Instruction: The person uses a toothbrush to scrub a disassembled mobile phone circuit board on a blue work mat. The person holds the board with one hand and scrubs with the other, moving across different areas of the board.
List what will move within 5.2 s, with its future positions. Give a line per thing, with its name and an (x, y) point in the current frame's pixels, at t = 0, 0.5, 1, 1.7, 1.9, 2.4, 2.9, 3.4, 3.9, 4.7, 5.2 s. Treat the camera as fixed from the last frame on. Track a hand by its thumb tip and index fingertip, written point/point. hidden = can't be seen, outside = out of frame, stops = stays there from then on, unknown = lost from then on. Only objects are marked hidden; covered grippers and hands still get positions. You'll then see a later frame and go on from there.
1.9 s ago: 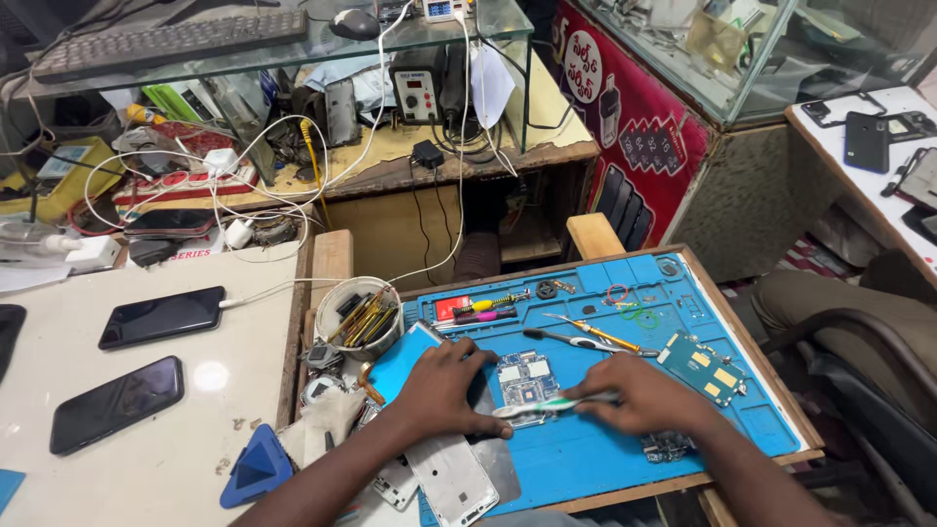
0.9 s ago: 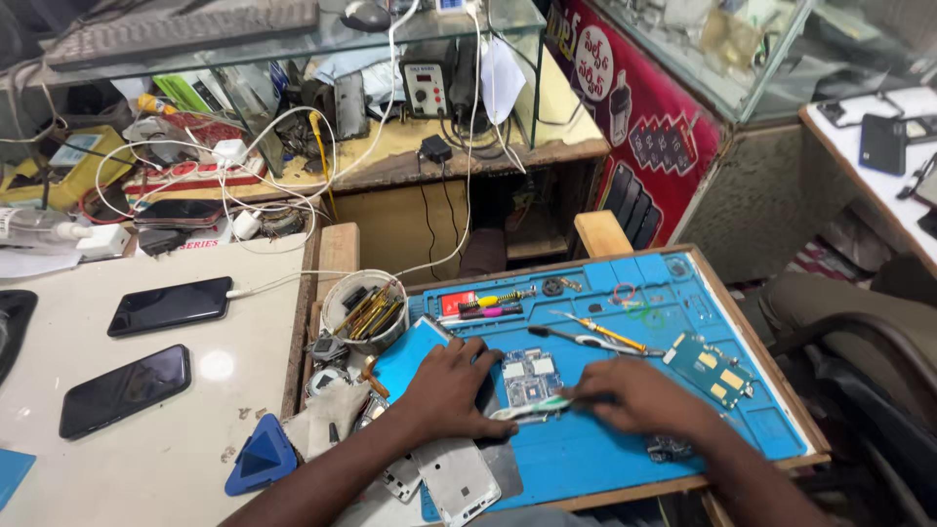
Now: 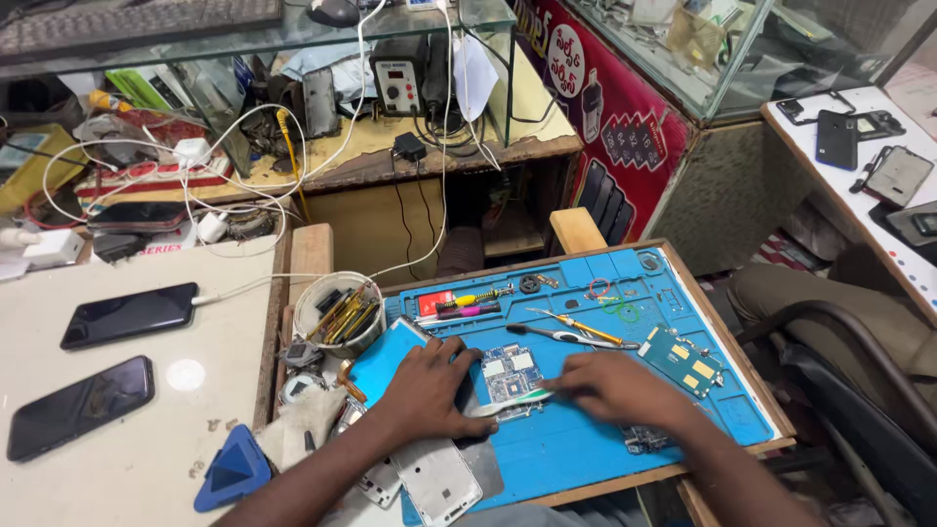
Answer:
green and white toothbrush: (533, 397) (532, 399) (545, 392) (543, 397) (523, 408) (547, 398) (519, 405) (513, 411) (510, 409) (537, 398) (551, 394)
right hand: (578, 399)/(542, 386) (577, 403)/(535, 386) (577, 403)/(543, 387) (579, 406)/(538, 389) (568, 414)/(525, 399) (577, 408)/(540, 389) (563, 413)/(522, 399) (555, 420)/(513, 404) (545, 422)/(506, 403) (568, 406)/(538, 390) (580, 399)/(553, 385)

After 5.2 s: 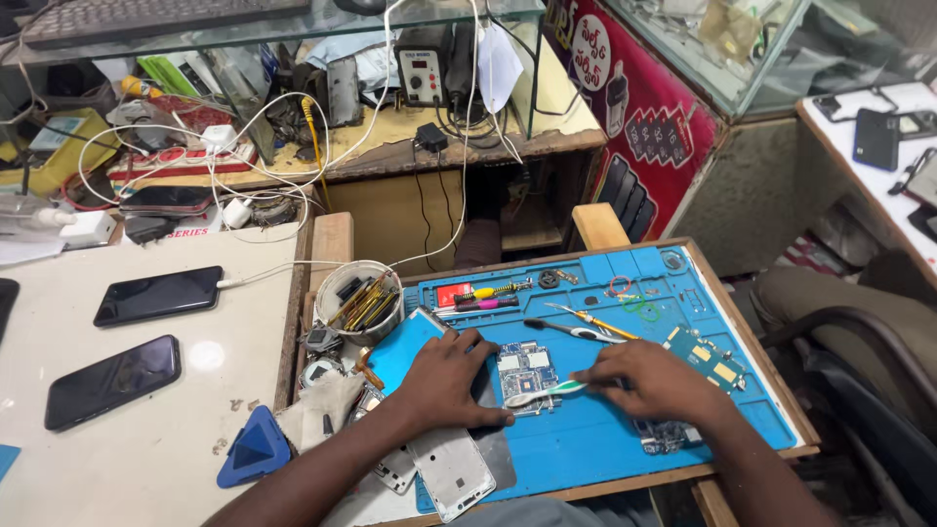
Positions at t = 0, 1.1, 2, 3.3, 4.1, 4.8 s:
green and white toothbrush: (568, 388) (575, 360) (569, 367) (563, 353) (569, 365) (557, 378)
right hand: (597, 394)/(570, 379) (607, 375)/(584, 358) (594, 378)/(577, 359) (596, 371)/(566, 349) (605, 385)/(562, 364) (593, 394)/(555, 370)

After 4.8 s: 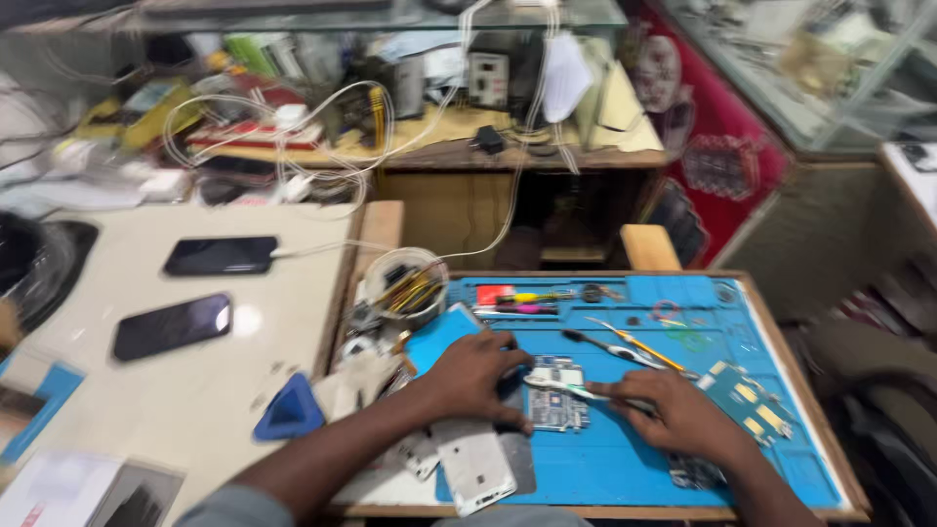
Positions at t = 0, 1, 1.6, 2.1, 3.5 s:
left hand: (524, 435)/(527, 364) (322, 272)/(263, 240) (529, 415)/(540, 357) (527, 452)/(538, 380) (534, 449)/(536, 362)
right hand: (624, 413)/(588, 384) (610, 413)/(588, 386) (610, 425)/(594, 399) (625, 416)/(605, 400) (618, 414)/(604, 404)

